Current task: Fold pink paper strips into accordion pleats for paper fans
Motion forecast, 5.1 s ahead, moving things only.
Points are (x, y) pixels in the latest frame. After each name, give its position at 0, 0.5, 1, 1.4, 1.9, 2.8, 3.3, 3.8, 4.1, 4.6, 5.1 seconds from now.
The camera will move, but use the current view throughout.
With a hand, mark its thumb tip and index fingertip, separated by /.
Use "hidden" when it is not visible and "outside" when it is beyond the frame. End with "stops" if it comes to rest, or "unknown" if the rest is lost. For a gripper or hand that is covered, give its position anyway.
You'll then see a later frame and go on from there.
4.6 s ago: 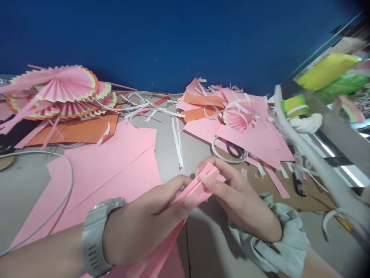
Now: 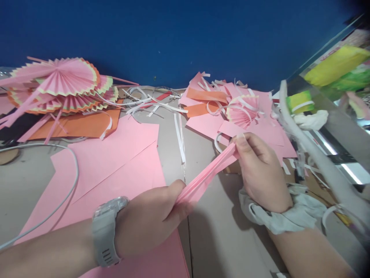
pleated pink paper strip: (202, 181) (203, 189) (207, 192) (206, 189) (207, 195) (189, 185) (188, 187) (188, 186) (188, 184) (190, 188) (184, 186)
left hand: (189, 201)/(176, 209) (198, 214)/(194, 228) (195, 219)/(193, 237) (193, 208)/(193, 229) (202, 238)/(218, 235) (191, 182)/(200, 197) (185, 183)/(191, 197) (182, 181)/(179, 197) (181, 184)/(179, 197) (190, 180)/(180, 196) (181, 187)/(174, 205)

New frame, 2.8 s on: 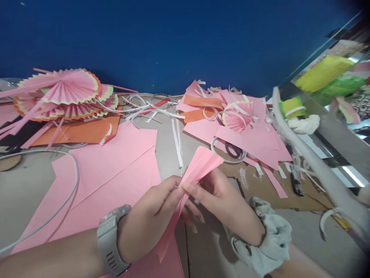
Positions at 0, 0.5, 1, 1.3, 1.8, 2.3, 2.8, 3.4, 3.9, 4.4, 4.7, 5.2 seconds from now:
pleated pink paper strip: (185, 189) (184, 191) (184, 191) (184, 188) (186, 192) (179, 190) (173, 193) (166, 200) (165, 205) (170, 207) (174, 215) (180, 188)
left hand: (186, 186)/(195, 201) (180, 188)/(187, 201) (178, 185)/(175, 201) (177, 188)/(175, 202) (185, 185)/(176, 201) (177, 191)/(170, 210) (175, 192)/(163, 209) (177, 186)/(178, 206) (176, 189)/(178, 210) (183, 194)/(186, 215) (184, 202)/(183, 220) (184, 181)/(192, 190)
right hand: (186, 183)/(188, 186) (187, 178)/(196, 193) (188, 180)/(198, 194) (187, 180)/(197, 194) (191, 179)/(189, 172) (201, 174)/(203, 140) (187, 200)/(183, 172) (190, 188)/(180, 191) (194, 193)/(187, 194) (190, 186)/(193, 185) (195, 180)/(203, 180) (231, 150)/(218, 143)

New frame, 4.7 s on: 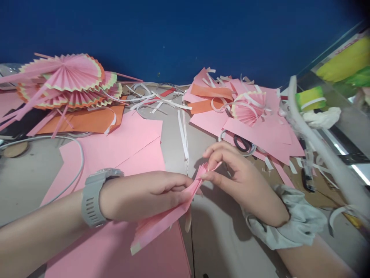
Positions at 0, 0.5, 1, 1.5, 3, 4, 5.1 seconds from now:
pleated pink paper strip: (180, 205) (188, 178) (187, 178) (181, 187) (178, 218) (179, 203) (197, 183)
left hand: (192, 193)/(190, 211) (192, 171)/(201, 181) (193, 171)/(195, 185) (187, 176)/(194, 191) (195, 187)/(202, 213) (208, 198)/(210, 199) (198, 191)/(200, 188)
right hand: (203, 172)/(212, 172) (245, 141)/(229, 134) (202, 177)/(201, 169) (202, 181)/(195, 185) (206, 200)/(208, 202) (198, 168)/(207, 172) (224, 145)/(230, 160)

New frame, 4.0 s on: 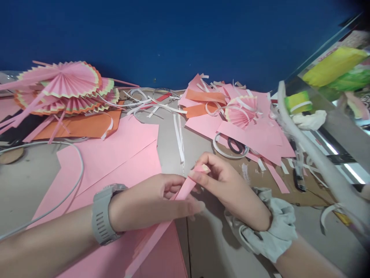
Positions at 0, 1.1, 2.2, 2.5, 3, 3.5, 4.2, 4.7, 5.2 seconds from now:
pleated pink paper strip: (175, 205) (191, 185) (195, 179) (194, 159) (190, 155) (191, 156) (203, 173) (195, 168) (195, 173)
left hand: (202, 200)/(205, 201) (192, 193)/(195, 190) (191, 211)/(195, 178) (183, 171)/(190, 173) (166, 160)/(177, 173) (165, 165)/(172, 164) (174, 202)/(189, 199) (178, 189)/(180, 179) (169, 196)/(178, 197)
right hand: (192, 171)/(201, 174) (217, 148)/(223, 163) (224, 142)/(229, 157) (232, 137)/(236, 154) (226, 139)/(232, 155) (227, 138)/(233, 155) (237, 132)/(239, 151) (234, 135)/(232, 151) (231, 134)/(231, 150)

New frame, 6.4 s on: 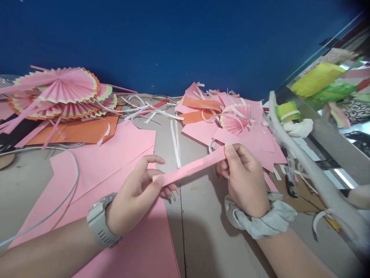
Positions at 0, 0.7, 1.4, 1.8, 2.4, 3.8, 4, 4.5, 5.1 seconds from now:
pleated pink paper strip: (192, 168) (178, 196) (183, 201) (189, 194) (190, 189) (190, 198) (191, 198) (196, 196) (193, 157)
left hand: (166, 174)/(166, 165) (189, 191)/(197, 206) (196, 205)/(201, 207) (196, 205)/(185, 214) (197, 206)/(188, 209) (195, 217)/(192, 230) (195, 217)/(190, 231) (195, 224)/(196, 235) (161, 159)/(165, 169)
right hand: (229, 146)/(227, 161) (198, 165)/(207, 178) (189, 173)/(191, 178) (195, 167)/(197, 174) (198, 165)/(203, 177) (199, 162)/(211, 178) (207, 155)/(214, 174) (213, 152)/(219, 171) (222, 148)/(224, 155)

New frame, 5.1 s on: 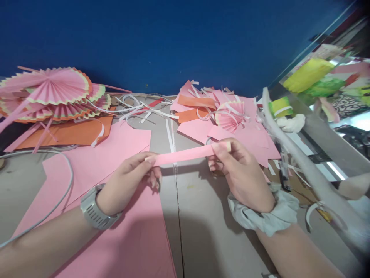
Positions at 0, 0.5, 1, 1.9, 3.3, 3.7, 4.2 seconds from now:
pleated pink paper strip: (188, 155) (181, 179) (179, 186) (167, 201) (142, 230) (150, 238) (148, 235)
left hand: (156, 158)/(160, 169) (170, 170)/(166, 161) (174, 174)/(174, 175) (170, 180)/(172, 194) (179, 189)/(191, 197) (185, 191)/(195, 195) (184, 191)/(197, 196)
right hand: (216, 146)/(219, 152) (184, 181)/(188, 189) (179, 180)/(184, 190) (189, 182)/(185, 178) (187, 190)/(185, 193) (186, 185)/(188, 188) (182, 181)/(182, 184)

